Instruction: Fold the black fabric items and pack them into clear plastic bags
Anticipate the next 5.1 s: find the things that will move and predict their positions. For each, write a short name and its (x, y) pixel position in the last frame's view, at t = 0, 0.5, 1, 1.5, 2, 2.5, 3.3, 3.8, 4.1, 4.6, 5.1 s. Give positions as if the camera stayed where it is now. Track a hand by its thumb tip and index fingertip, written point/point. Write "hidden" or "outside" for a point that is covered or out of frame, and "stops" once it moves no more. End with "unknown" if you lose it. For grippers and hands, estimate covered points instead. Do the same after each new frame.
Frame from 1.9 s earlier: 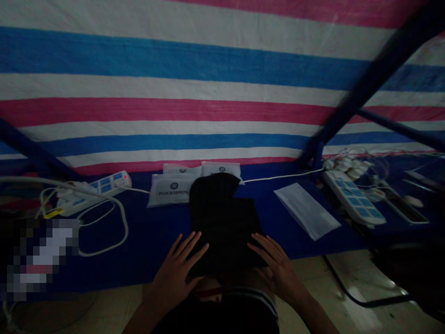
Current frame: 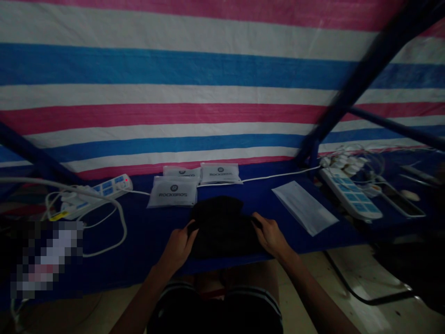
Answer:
black fabric balaclava: (222, 229) (223, 224) (221, 221) stops
left hand: (197, 227)/(201, 225) (198, 214)/(200, 215) (194, 205)/(195, 207) (192, 206)/(192, 206) (189, 205)/(190, 204) (188, 204)/(189, 202) (198, 214)/(206, 206) (218, 231)/(223, 214) (218, 232)/(222, 214) (218, 232)/(223, 215) (217, 232)/(216, 212)
right hand: (254, 222)/(249, 225) (250, 204)/(245, 207) (245, 198)/(246, 204) (249, 203)/(251, 202) (250, 204)/(250, 208) (245, 204)/(240, 195) (244, 204)/(241, 195) (245, 202)/(241, 195) (259, 199)/(255, 192) (222, 220)/(222, 203) (223, 222)/(223, 204)

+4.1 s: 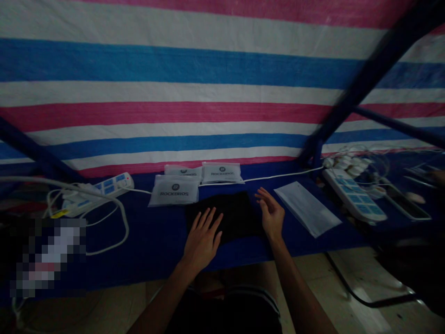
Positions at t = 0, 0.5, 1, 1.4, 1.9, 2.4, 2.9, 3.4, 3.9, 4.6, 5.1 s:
black fabric balaclava: (222, 218) (222, 219) (220, 219) (219, 220) (220, 223) (220, 226) (218, 225) (221, 236) (223, 244) (223, 228) (223, 223)
left hand: (219, 232)/(224, 214) (218, 232)/(224, 215) (218, 232)/(217, 212) (218, 233)/(217, 212) (218, 246)/(216, 220) (216, 252)/(211, 227) (215, 256)/(220, 235) (213, 272)/(221, 244) (198, 271)/(220, 259) (205, 243)/(208, 240) (207, 220)/(203, 218)
right hand: (261, 199)/(256, 192) (223, 220)/(223, 202) (224, 222)/(224, 204) (222, 217)/(227, 199) (227, 215)/(226, 197) (230, 252)/(223, 235) (235, 241)/(230, 221) (246, 263)/(235, 234) (261, 262)/(238, 248) (244, 236)/(240, 235) (238, 219)/(243, 226)

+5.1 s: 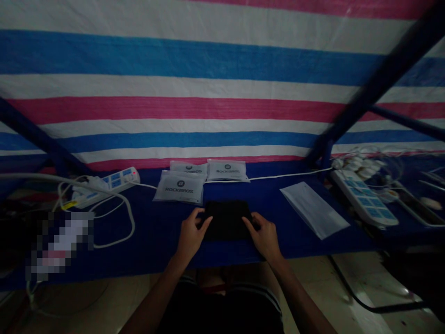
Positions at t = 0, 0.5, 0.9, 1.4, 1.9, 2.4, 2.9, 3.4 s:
left hand: (212, 217)/(207, 214) (212, 218)/(210, 206) (208, 219)/(210, 213) (227, 228)/(230, 212) (226, 231)/(229, 212) (224, 231)/(224, 211) (216, 227)/(222, 211) (214, 228)/(220, 211)
right hand: (243, 217)/(247, 224) (245, 215)/(248, 215) (248, 217)/(242, 218) (247, 218)/(241, 214) (234, 223)/(228, 209) (229, 221)/(232, 201) (240, 219)/(245, 200) (245, 216)/(253, 202)

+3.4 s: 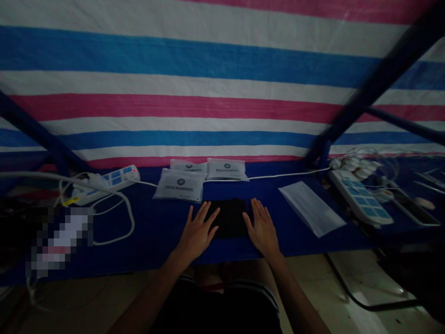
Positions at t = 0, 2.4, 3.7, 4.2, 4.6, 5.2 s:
black fabric balaclava: (227, 219) (227, 229) (225, 223) (226, 223) (221, 223) (221, 224)
left hand: (214, 226)/(220, 209) (220, 266)/(230, 248) (215, 222)/(213, 222) (215, 219)/(211, 211) (215, 218)/(213, 212) (214, 220)/(220, 211)
right hand: (244, 214)/(252, 201) (248, 246)/(243, 233) (235, 227)/(235, 231) (237, 225)/(245, 210) (219, 235)/(219, 211) (217, 237)/(218, 212)

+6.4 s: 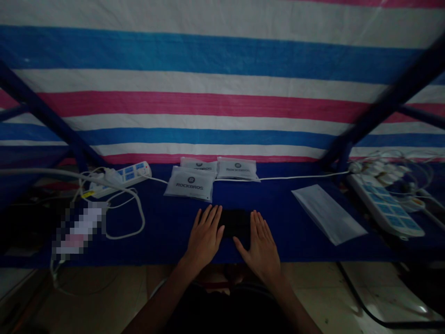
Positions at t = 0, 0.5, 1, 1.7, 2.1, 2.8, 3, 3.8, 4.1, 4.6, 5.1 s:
black fabric balaclava: (234, 224) (225, 224) (225, 224) (228, 238) (234, 248) (251, 260) (271, 269) (276, 251) (268, 245) (263, 241) (261, 238)
clear frosted plastic bag: (328, 213) (328, 213) (309, 209) (269, 210) (269, 210) (269, 210) (269, 210) (230, 217) (229, 216) (233, 215) (235, 219)
left hand: (222, 225)/(223, 207) (236, 244)/(240, 221) (234, 241)/(240, 226) (216, 229)/(217, 208) (228, 240)/(229, 217) (253, 233)/(259, 233) (252, 226)/(260, 223) (251, 233)/(249, 215) (241, 230)/(245, 228) (244, 233)/(249, 233) (247, 239)/(253, 239)
right hand: (234, 236)/(252, 211) (280, 225)/(287, 210) (294, 228)/(301, 219) (246, 239)/(247, 225) (233, 247)/(229, 236) (252, 258)/(246, 255) (269, 258)/(262, 253) (283, 237)/(276, 236) (271, 232)/(265, 230) (265, 229)/(263, 229) (259, 227)/(260, 230)

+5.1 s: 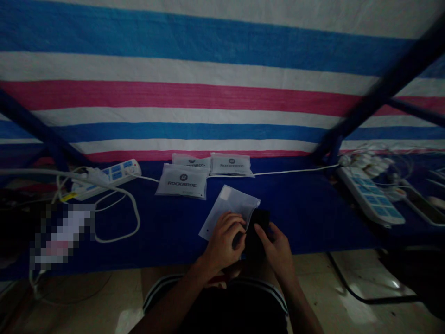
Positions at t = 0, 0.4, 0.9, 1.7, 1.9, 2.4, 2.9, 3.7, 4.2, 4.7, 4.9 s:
black fabric balaclava: (256, 234) (255, 232) (253, 228) (250, 227) (250, 226) (249, 224) (247, 223) (243, 219) (241, 216) (225, 233) (219, 240)
clear frosted plastic bag: (229, 216) (230, 216) (229, 215) (227, 215) (228, 214) (227, 215) (226, 214) (240, 215) (240, 214) (223, 235) (217, 240)
left hand: (242, 236)/(248, 236) (242, 235)/(248, 236) (243, 235)/(248, 237) (239, 229)/(243, 232) (241, 231)/(245, 234) (241, 233)/(246, 235) (240, 233)/(246, 234) (245, 236)/(251, 237) (246, 237)/(256, 233) (248, 259)/(252, 254) (230, 225)/(235, 228)
right hand: (254, 224)/(255, 225) (254, 234)/(255, 228) (245, 232)/(245, 227) (243, 236)/(246, 225) (243, 231)/(246, 223) (246, 224)/(247, 232) (240, 226)/(240, 231) (243, 225)/(239, 227) (267, 223)/(267, 220) (239, 209)/(237, 215) (229, 206)/(227, 212)

